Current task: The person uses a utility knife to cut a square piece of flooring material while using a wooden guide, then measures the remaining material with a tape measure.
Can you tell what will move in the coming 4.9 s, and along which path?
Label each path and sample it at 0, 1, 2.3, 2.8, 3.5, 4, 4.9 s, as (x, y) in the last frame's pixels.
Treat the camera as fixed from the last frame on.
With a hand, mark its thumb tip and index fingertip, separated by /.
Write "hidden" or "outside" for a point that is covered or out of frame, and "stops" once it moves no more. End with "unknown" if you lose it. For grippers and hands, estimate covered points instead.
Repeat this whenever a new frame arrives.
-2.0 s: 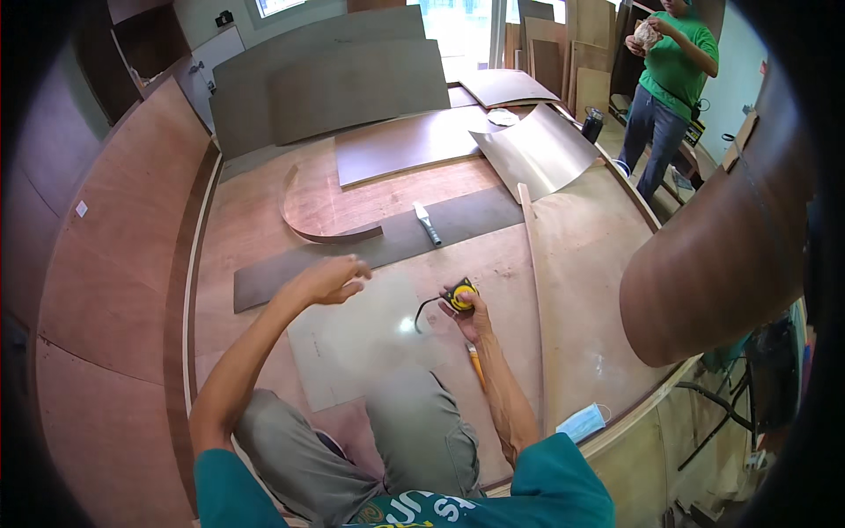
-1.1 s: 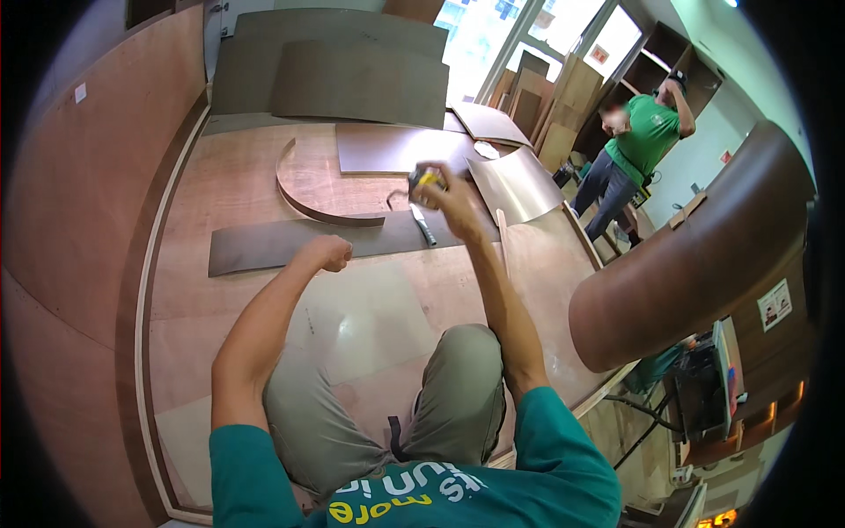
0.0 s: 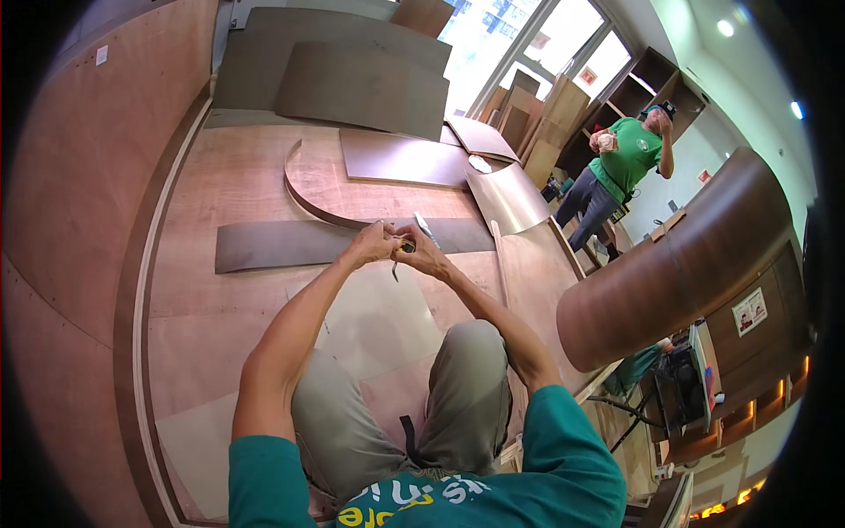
yellow and black tape measure: (405, 246) (396, 244) (382, 268) (390, 265) (363, 232) (362, 229) (363, 248)
left hand: (398, 244)/(390, 235) (349, 266)/(352, 257) (321, 290)/(321, 284) (322, 290)/(321, 287) (318, 250)/(315, 232) (356, 229)/(354, 222) (337, 249)/(332, 244)
right hand: (393, 255)/(399, 234) (396, 255)/(390, 227) (383, 283)/(373, 263) (390, 281)/(382, 260) (362, 243)/(360, 214) (361, 242)/(358, 208) (365, 261)/(356, 232)

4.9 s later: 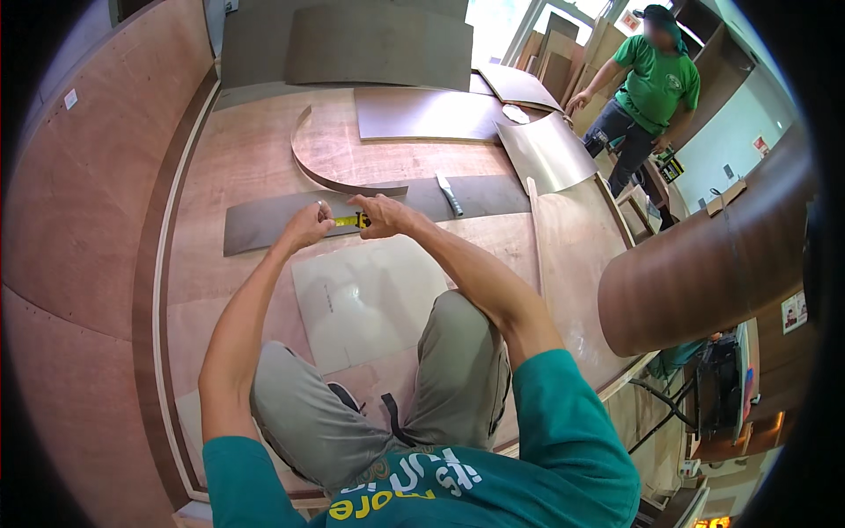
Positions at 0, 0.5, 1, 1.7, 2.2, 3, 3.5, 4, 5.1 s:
yellow and black tape measure: (362, 220) (364, 227) (365, 230) (384, 229) (382, 230) (384, 229) (376, 230) stops
left hand: (332, 224)/(328, 219) (334, 239)/(328, 234) (336, 242)/(330, 236) (321, 251)/(319, 238) (316, 260)/(315, 249) (313, 267)/(309, 259) stops
right hand: (364, 235)/(354, 203) (368, 241)/(356, 213) (370, 243)/(356, 215) (385, 243)/(375, 217) (385, 243)/(375, 218) (385, 244)/(376, 219) (378, 245)/(368, 220) stops

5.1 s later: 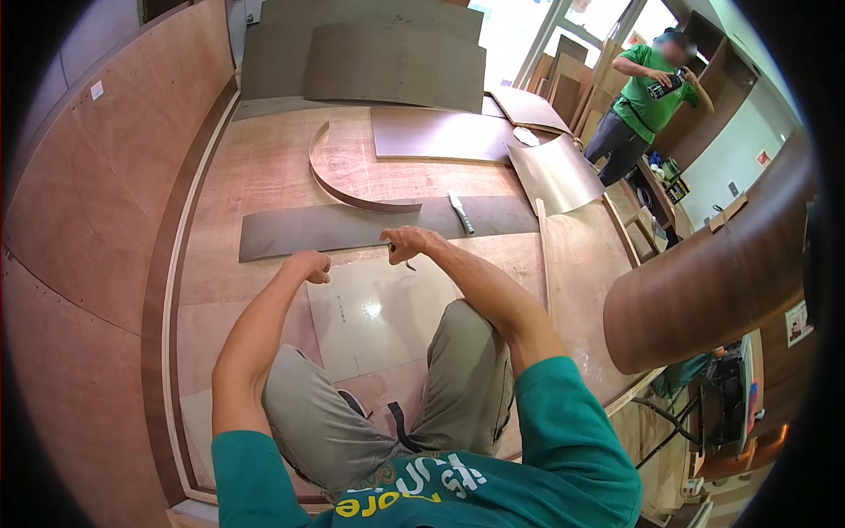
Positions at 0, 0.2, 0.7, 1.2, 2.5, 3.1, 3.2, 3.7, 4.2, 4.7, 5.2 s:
right hand: (394, 261)/(385, 238) (394, 260)/(385, 239) (395, 261)/(385, 240) (394, 259)/(384, 239) (387, 266)/(375, 247) stops

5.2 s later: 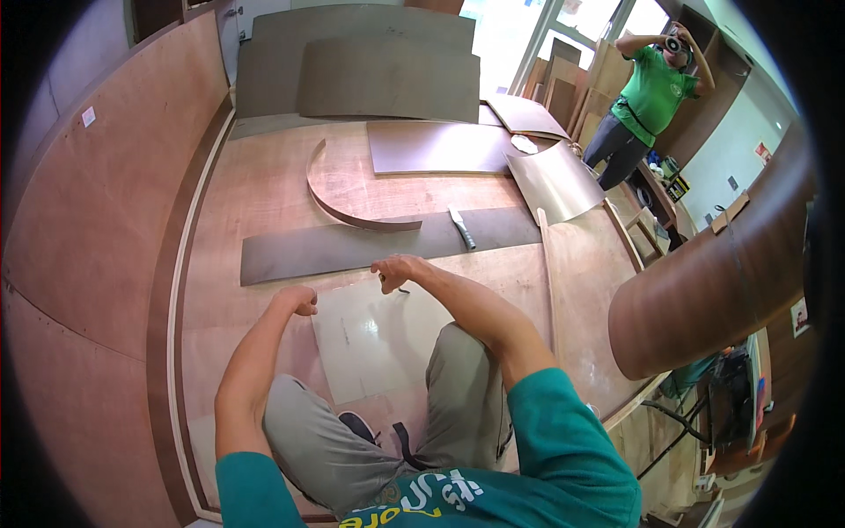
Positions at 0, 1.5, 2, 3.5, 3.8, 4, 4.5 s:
yellow and black tape measure: (382, 276) (384, 224) (281, 301) (301, 293) stops
left hand: (313, 314)/(311, 306) (389, 230)/(384, 221) (285, 297)/(286, 295) (301, 288)/(307, 285) stops
right hand: (388, 291)/(378, 276) (380, 236)/(385, 195) (472, 253)/(469, 249) unknown

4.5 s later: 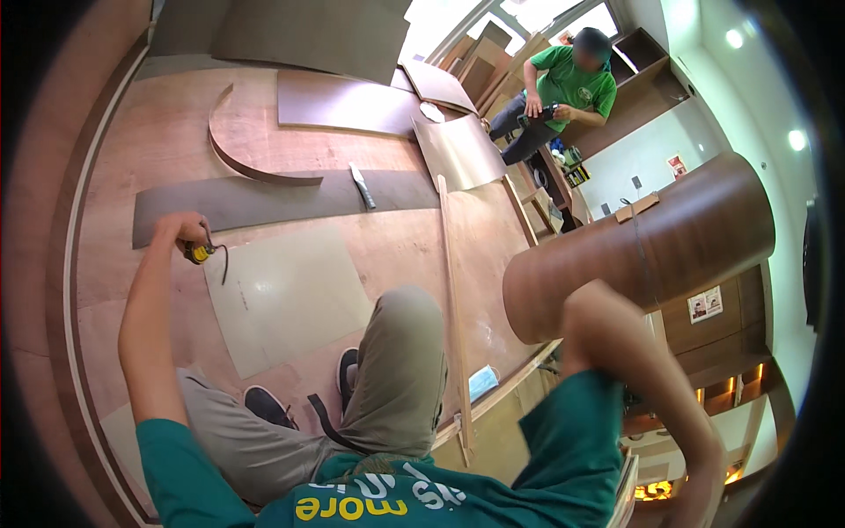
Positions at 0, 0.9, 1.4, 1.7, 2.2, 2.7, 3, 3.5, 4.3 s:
yellow and black tape measure: (198, 251) (218, 219) (196, 247) (189, 251) (181, 262) (237, 237) (241, 238) (237, 230) (245, 229)
left hand: (196, 245)/(203, 238) (225, 208)/(218, 218) (207, 232)/(198, 243) (199, 239)/(189, 242) (191, 252)/(180, 259) (247, 227)/(235, 227) (249, 230)/(238, 225) (244, 227)/(231, 227) (251, 225)/(241, 219)

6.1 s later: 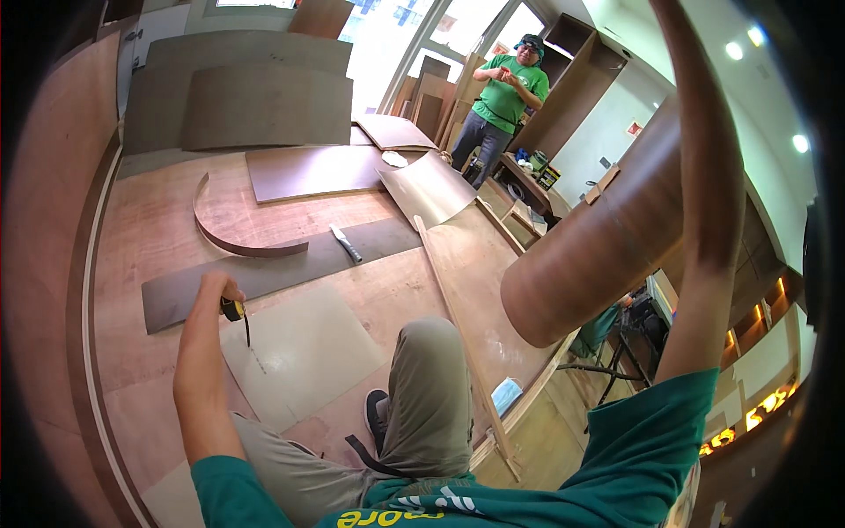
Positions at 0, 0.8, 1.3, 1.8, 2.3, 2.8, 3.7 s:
yellow and black tape measure: (232, 309) (219, 317) (224, 317) (226, 317) (209, 323) (215, 313) (210, 319)
left hand: (247, 299)/(233, 303) (230, 308)/(218, 313) (239, 306)/(226, 309) (235, 308)/(223, 312) (220, 311)/(209, 320) (227, 301)/(216, 310) (218, 307)/(208, 318)
right hand: outside (423, 133)/(428, 141) outside/(499, 9) (308, 185)/(317, 188) (351, 305)/(346, 304) (337, 294)/(327, 292) (385, 115)/(386, 92)

